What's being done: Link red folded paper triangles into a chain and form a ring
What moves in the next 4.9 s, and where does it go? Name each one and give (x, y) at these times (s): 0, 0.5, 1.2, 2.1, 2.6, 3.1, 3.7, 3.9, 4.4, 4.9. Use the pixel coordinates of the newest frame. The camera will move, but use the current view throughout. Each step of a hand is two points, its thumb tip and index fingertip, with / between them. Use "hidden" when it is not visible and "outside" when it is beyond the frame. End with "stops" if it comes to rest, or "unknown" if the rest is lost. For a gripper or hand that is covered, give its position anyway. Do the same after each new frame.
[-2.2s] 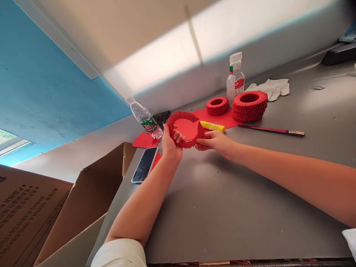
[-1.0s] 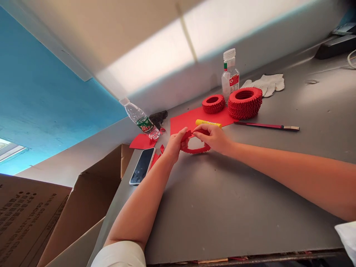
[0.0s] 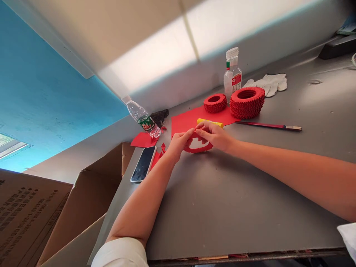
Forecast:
red folded paper ring: (198, 141) (197, 143) (201, 146) (197, 143) (200, 141) (202, 149) (201, 145) stops
left hand: (194, 129)/(190, 141) (194, 129)/(193, 140) (199, 136)/(201, 129) (187, 129)/(189, 127) (188, 126)/(191, 136) (193, 129)/(194, 137) (194, 129)/(195, 128) (195, 129)/(196, 131) (193, 129)/(191, 132) (193, 128)/(192, 130)
right hand: (197, 131)/(198, 134) (196, 133)/(198, 136) (199, 126)/(203, 131) (199, 127)/(199, 129) (204, 116)/(200, 122) (197, 130)/(198, 137) (199, 124)/(203, 129) stops

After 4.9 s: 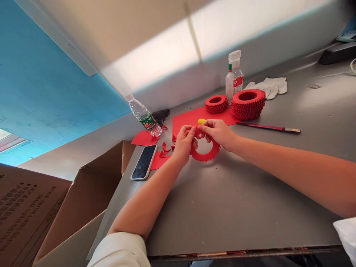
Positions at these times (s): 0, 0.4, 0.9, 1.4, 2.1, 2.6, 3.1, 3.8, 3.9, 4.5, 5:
red folded paper ring: (204, 145) (205, 137) (205, 144) (203, 130) (204, 145) (203, 140) (201, 142) (201, 134) (199, 136) (199, 138) (201, 139)
left hand: (195, 127)/(194, 129) (200, 131)/(199, 126) (195, 128)/(200, 130) (191, 125)/(194, 124) (195, 126)/(202, 130) (187, 123)/(196, 126) (188, 125)/(188, 135) (197, 133)/(196, 120) (195, 131)/(197, 124) (192, 129)/(194, 123) (195, 131)/(195, 123)
right hand: (200, 126)/(204, 131) (206, 116)/(206, 119) (199, 128)/(204, 135) (209, 115)/(208, 120) (197, 131)/(202, 137) (203, 123)/(205, 129) (201, 125)/(200, 129) (201, 132)/(201, 133) (199, 133)/(199, 130) (201, 125)/(198, 126) (200, 125)/(198, 126)

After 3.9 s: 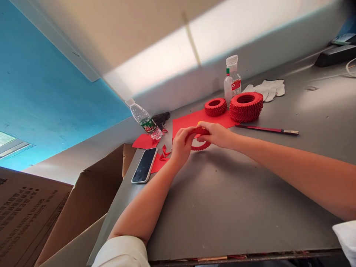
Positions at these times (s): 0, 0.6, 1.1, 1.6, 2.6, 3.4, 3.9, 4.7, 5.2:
left hand: (195, 135)/(196, 128) (191, 133)/(193, 126) (195, 134)/(195, 126) (195, 136)/(195, 129) (191, 134)/(188, 125) (188, 129)/(189, 137) (179, 126)/(194, 132) (185, 127)/(190, 128) (185, 127)/(188, 129)
right hand: (199, 136)/(198, 133) (200, 128)/(198, 129) (199, 128)/(197, 129) (197, 131)/(196, 133) (202, 124)/(199, 129) (204, 123)/(202, 132) (202, 124)/(204, 130) (204, 116)/(205, 122) (195, 125)/(196, 127)

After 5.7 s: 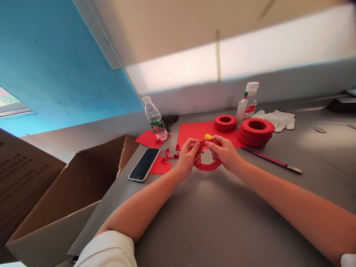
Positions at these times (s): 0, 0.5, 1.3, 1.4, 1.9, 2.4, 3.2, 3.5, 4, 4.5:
red folded paper ring: (207, 156) (207, 148) (210, 147) (210, 144) (201, 143) (204, 155) (210, 152) (209, 159) (193, 142) (193, 142)
left hand: (200, 142)/(199, 145) (197, 139)/(199, 135) (210, 155)/(204, 139) (208, 153)/(202, 140) (194, 142)/(190, 134) (207, 170)/(202, 138) (197, 150)/(191, 129) (182, 137)/(179, 124) (170, 131)/(167, 121) (162, 164)/(167, 156)
right hand: (207, 142)/(210, 145) (217, 134)/(213, 140) (221, 131)/(218, 139) (223, 130)/(218, 137) (208, 147)/(207, 147) (210, 146)/(210, 149) (213, 146)/(210, 142) (215, 150)/(209, 149) (211, 149)/(204, 148) (183, 155)/(182, 152)

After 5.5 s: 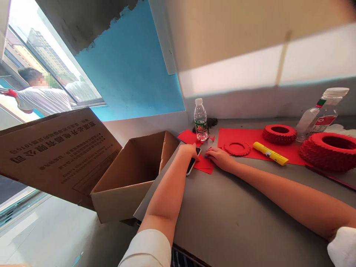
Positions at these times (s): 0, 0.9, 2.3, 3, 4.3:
red folded paper triangle: (206, 154) (211, 151) (229, 169) stops
red folded paper triangle: hidden (198, 137) (224, 159) (226, 159) (228, 158)
left hand: (201, 163)/(196, 147) (202, 139)/(201, 138) (228, 159)/(227, 158) stops
right hand: (210, 156)/(204, 156) (216, 153)/(214, 154) (235, 157)/(232, 154) (234, 158)/(232, 157) (235, 157)/(232, 158)

